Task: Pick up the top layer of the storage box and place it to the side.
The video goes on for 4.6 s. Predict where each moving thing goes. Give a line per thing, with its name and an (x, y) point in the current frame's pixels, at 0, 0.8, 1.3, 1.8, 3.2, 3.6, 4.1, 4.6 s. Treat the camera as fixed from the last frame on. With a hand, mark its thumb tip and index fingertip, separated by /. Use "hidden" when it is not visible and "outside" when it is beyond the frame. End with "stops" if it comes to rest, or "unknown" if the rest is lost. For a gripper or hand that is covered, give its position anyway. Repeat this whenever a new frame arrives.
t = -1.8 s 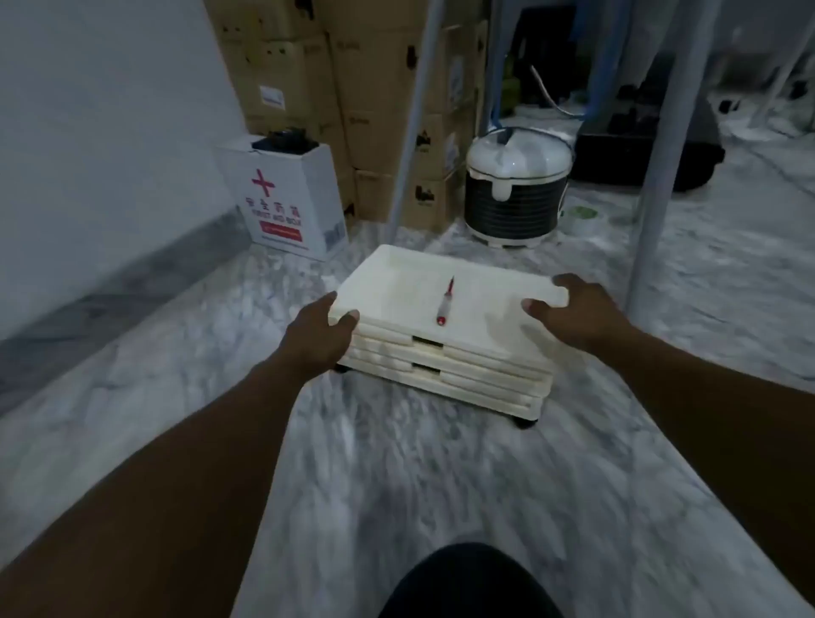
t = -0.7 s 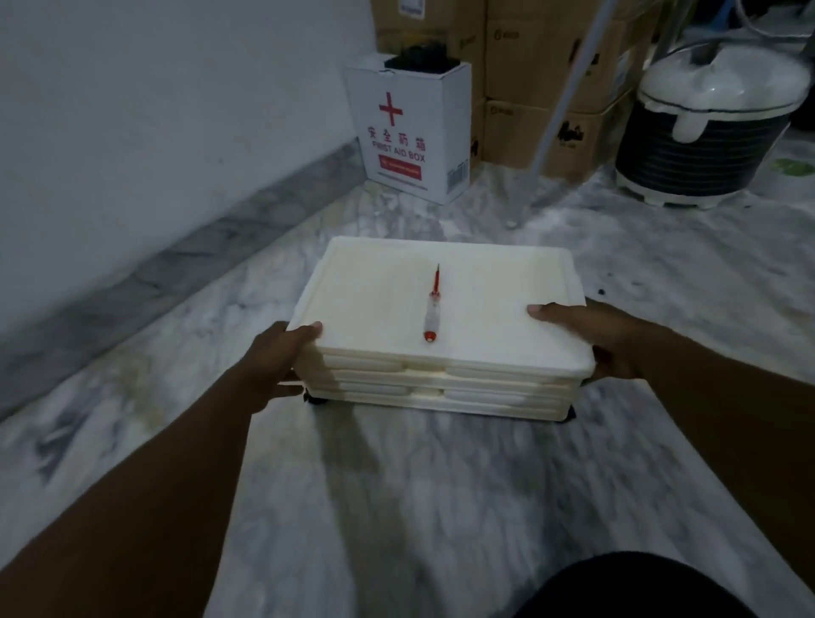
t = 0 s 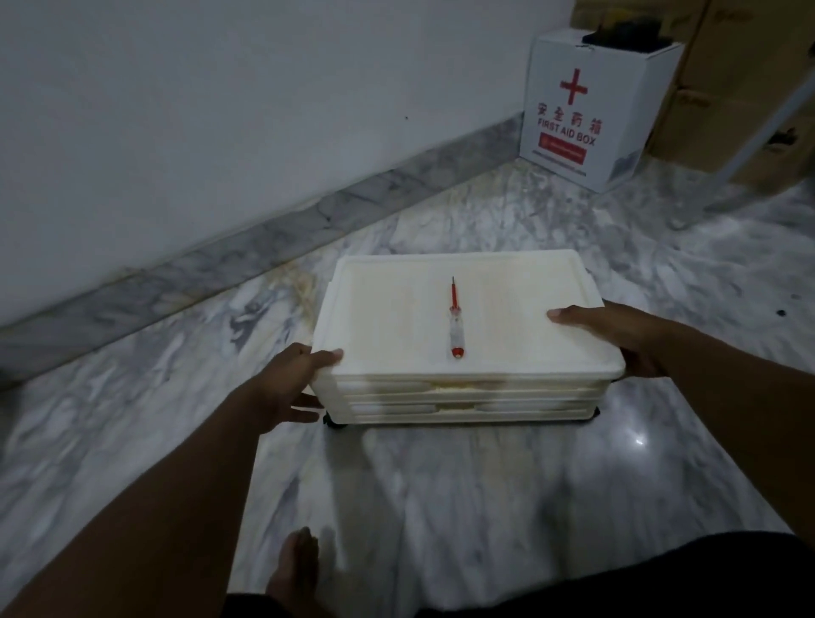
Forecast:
red and clear screwdriver: (456, 321) (457, 292) (579, 264) (595, 297) outside outside outside outside
flat white plastic lid: (463, 313) (442, 315) (452, 311) (453, 312) outside outside outside outside
cream folding box layer with wheels: (461, 410) (444, 416) (463, 342) stops
cream folding box layer without wheels: (463, 389) (442, 392) (456, 392) (455, 392) outside outside outside outside
left hand: (344, 352)/(331, 362) (338, 358)/(326, 368) (335, 351)/(320, 348) (332, 353)/(324, 342) (723, 308)/(680, 306) outside/(778, 401) (799, 439)/(761, 416) (686, 283)/(656, 266)
right hand: (546, 317)/(554, 317) (461, 311)/(467, 311) (570, 270)/(592, 285) (557, 310)/(603, 319) outside outside outside outside

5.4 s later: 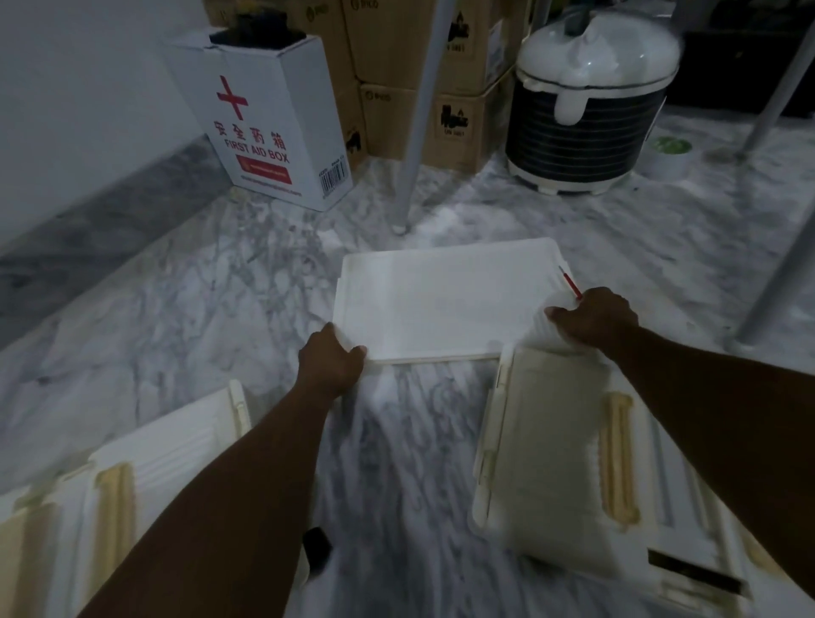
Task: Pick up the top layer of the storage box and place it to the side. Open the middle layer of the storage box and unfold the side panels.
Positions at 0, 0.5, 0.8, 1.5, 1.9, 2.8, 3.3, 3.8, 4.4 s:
red and clear screwdriver: (573, 285) (536, 265) (351, 288) (108, 496) (75, 503) (236, 350) (236, 352) outside outside
flat white plastic lid: (452, 301) (438, 311) (427, 335) stops
cream folding box layer with wheels: (102, 516) (102, 516) (102, 516) (64, 600) (42, 615) outside outside outside outside
left hand: (364, 346)/(330, 332) (341, 349)/(304, 311) (166, 412)/(121, 354) outside outside outside outside outside outside
right hand: (545, 306)/(585, 304) (520, 290)/(553, 287) (337, 322)/(368, 315) (107, 544)/(136, 521) (93, 527)/(104, 531) (252, 399)/(265, 366) (245, 404)/(266, 370) outside outside

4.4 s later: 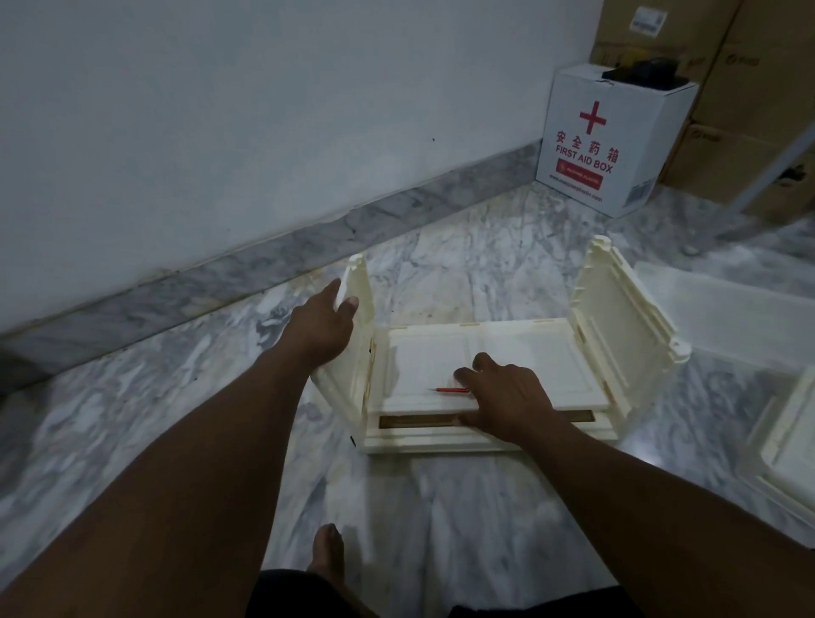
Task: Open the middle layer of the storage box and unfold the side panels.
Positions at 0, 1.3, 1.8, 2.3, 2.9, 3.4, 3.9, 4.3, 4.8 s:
red and clear screwdriver: (453, 390) (460, 267) (460, 263) (398, 330) (402, 331) (454, 315) (626, 242) (630, 254) (627, 253)
cream folding box layer with wheels: (478, 376) (490, 378) (492, 376) (509, 371) (509, 367) (512, 373) (525, 367) (539, 370) (538, 369)
left hand: (351, 293)/(337, 277) (390, 282)/(370, 265) (383, 281)/(376, 277) (389, 308)/(374, 286) (387, 313)/(372, 295) (401, 305)/(388, 283) (575, 277)/(561, 249) (606, 263)/(586, 255) (604, 256)/(585, 252)
right hand: (453, 418)/(462, 378) (455, 276)/(477, 275) (455, 273)/(477, 271) (401, 324)/(413, 327) (409, 326)/(399, 321) (452, 316)/(451, 313) (638, 258)/(640, 239) (632, 263)/(630, 253) (633, 265)/(633, 261)

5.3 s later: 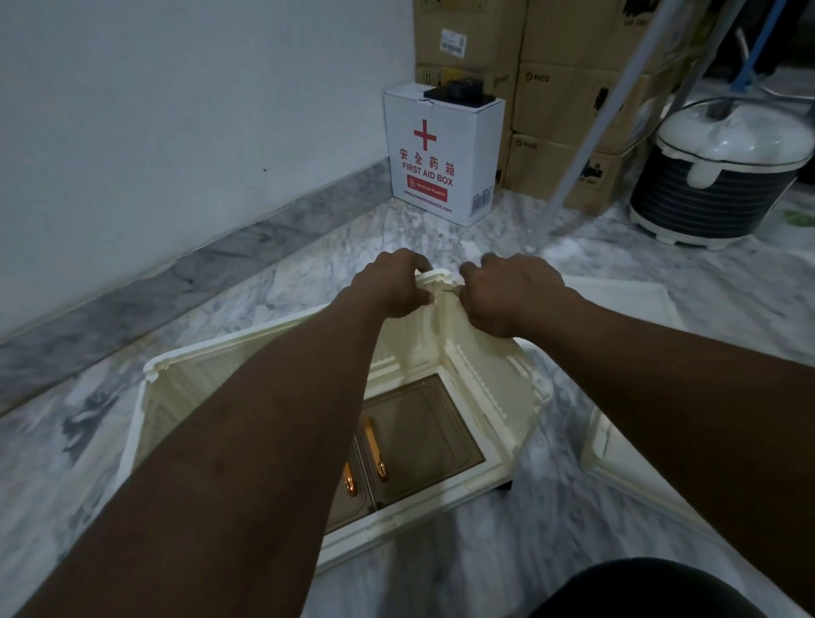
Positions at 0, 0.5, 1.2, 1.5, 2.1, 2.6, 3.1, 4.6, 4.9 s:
red and clear screwdriver: (456, 289) hidden hidden hidden (408, 335) (350, 395) (336, 399) (270, 469) (262, 453)
cream folding box layer with wheels: (382, 414) (378, 423) (378, 419) (383, 419) (360, 419) (360, 419) (368, 426) (357, 450) (361, 434)
left hand: (434, 298)/(430, 275) (444, 311)/(438, 293) (454, 310)/(436, 285) (450, 307)/(430, 274) (386, 320)/(373, 280) (273, 422)/(264, 381) (272, 346)/(262, 322) (111, 513)/(108, 543) (131, 476)/(124, 509)
right hand: (460, 284)/(467, 271) (425, 359)/(426, 355) (424, 359)/(427, 352) (419, 363)/(427, 352) (411, 356)/(414, 342) (357, 430)/(359, 399) (348, 417)/(342, 398) (284, 531)/(308, 493) (285, 504)/(287, 468)

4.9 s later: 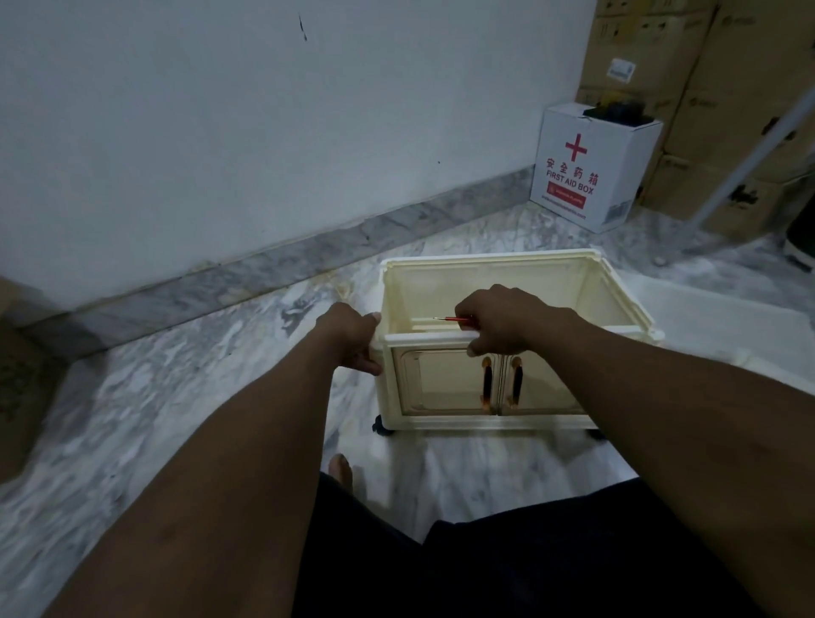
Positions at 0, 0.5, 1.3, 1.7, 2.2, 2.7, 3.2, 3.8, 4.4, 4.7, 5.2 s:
red and clear screwdriver: (457, 320) (421, 315) (401, 339) (398, 339) (423, 338) (437, 334) (489, 317) (637, 313) (627, 313) (627, 315) (616, 317)
cream folding box layer with wheels: (499, 349) (501, 338) (511, 335) (512, 332) (518, 332) (514, 332) (498, 334) (466, 319) (464, 316) (461, 318) (453, 314)
left hand: (380, 316)/(366, 338) (363, 344)/(378, 307) (385, 360)/(385, 334) (385, 356)/(383, 334) (386, 369)/(397, 330) (387, 363)/(392, 334) (435, 365)/(430, 324) (606, 356)/(602, 346) (612, 357)/(606, 352) (607, 360)/(601, 354) (602, 367)/(599, 377)
right hand: (465, 353)/(469, 334) (425, 346)/(433, 333) (409, 335)/(413, 336) (401, 333)/(394, 322) (422, 337)/(428, 328) (453, 342)/(445, 333) (500, 341)/(495, 322) (658, 346)/(640, 325) (639, 349)/(638, 335) (634, 349)/(628, 331) (626, 357)/(626, 345)

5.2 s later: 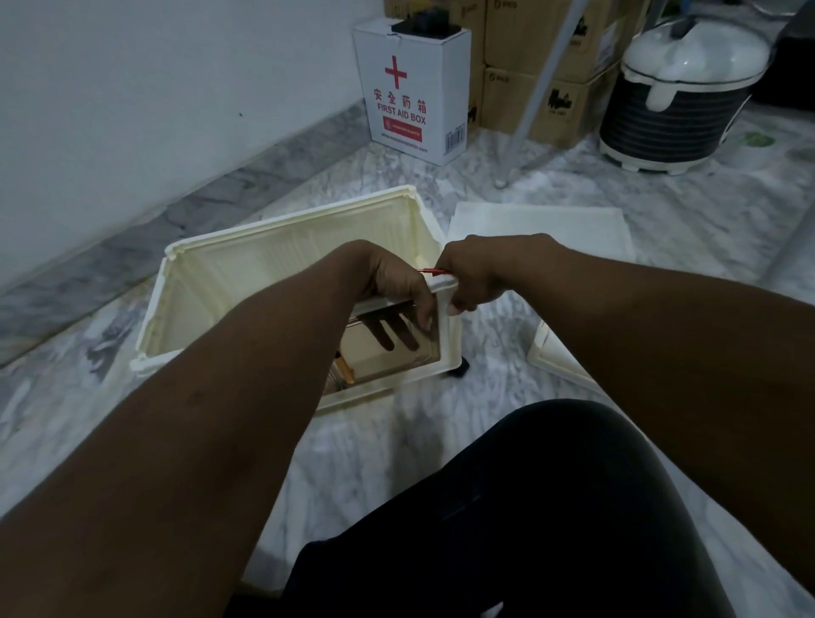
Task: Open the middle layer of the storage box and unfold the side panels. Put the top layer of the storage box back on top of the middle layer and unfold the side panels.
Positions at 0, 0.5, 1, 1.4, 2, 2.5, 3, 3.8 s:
red and clear screwdriver: (436, 270) (473, 312) (468, 338) (469, 338) (460, 334) (462, 332) (613, 241) outside
cream folding box layer without wheels: (560, 356) (560, 356) (560, 356) (560, 356) (560, 356) (560, 356) (560, 356) (692, 347)
left hand: (426, 332)/(432, 339) (462, 315)/(446, 332) (474, 303)/(446, 333) (470, 307)/(447, 334) (451, 314)/(437, 309) (465, 311)/(439, 308) (528, 230)/(481, 221) (590, 314)/(539, 306)
right hand: (452, 312)/(453, 296) (468, 308)/(482, 275) (473, 346)/(461, 319) (472, 343)/(461, 317) (461, 335)/(465, 323) (462, 337)/(465, 322) (658, 283)/(634, 263) outside

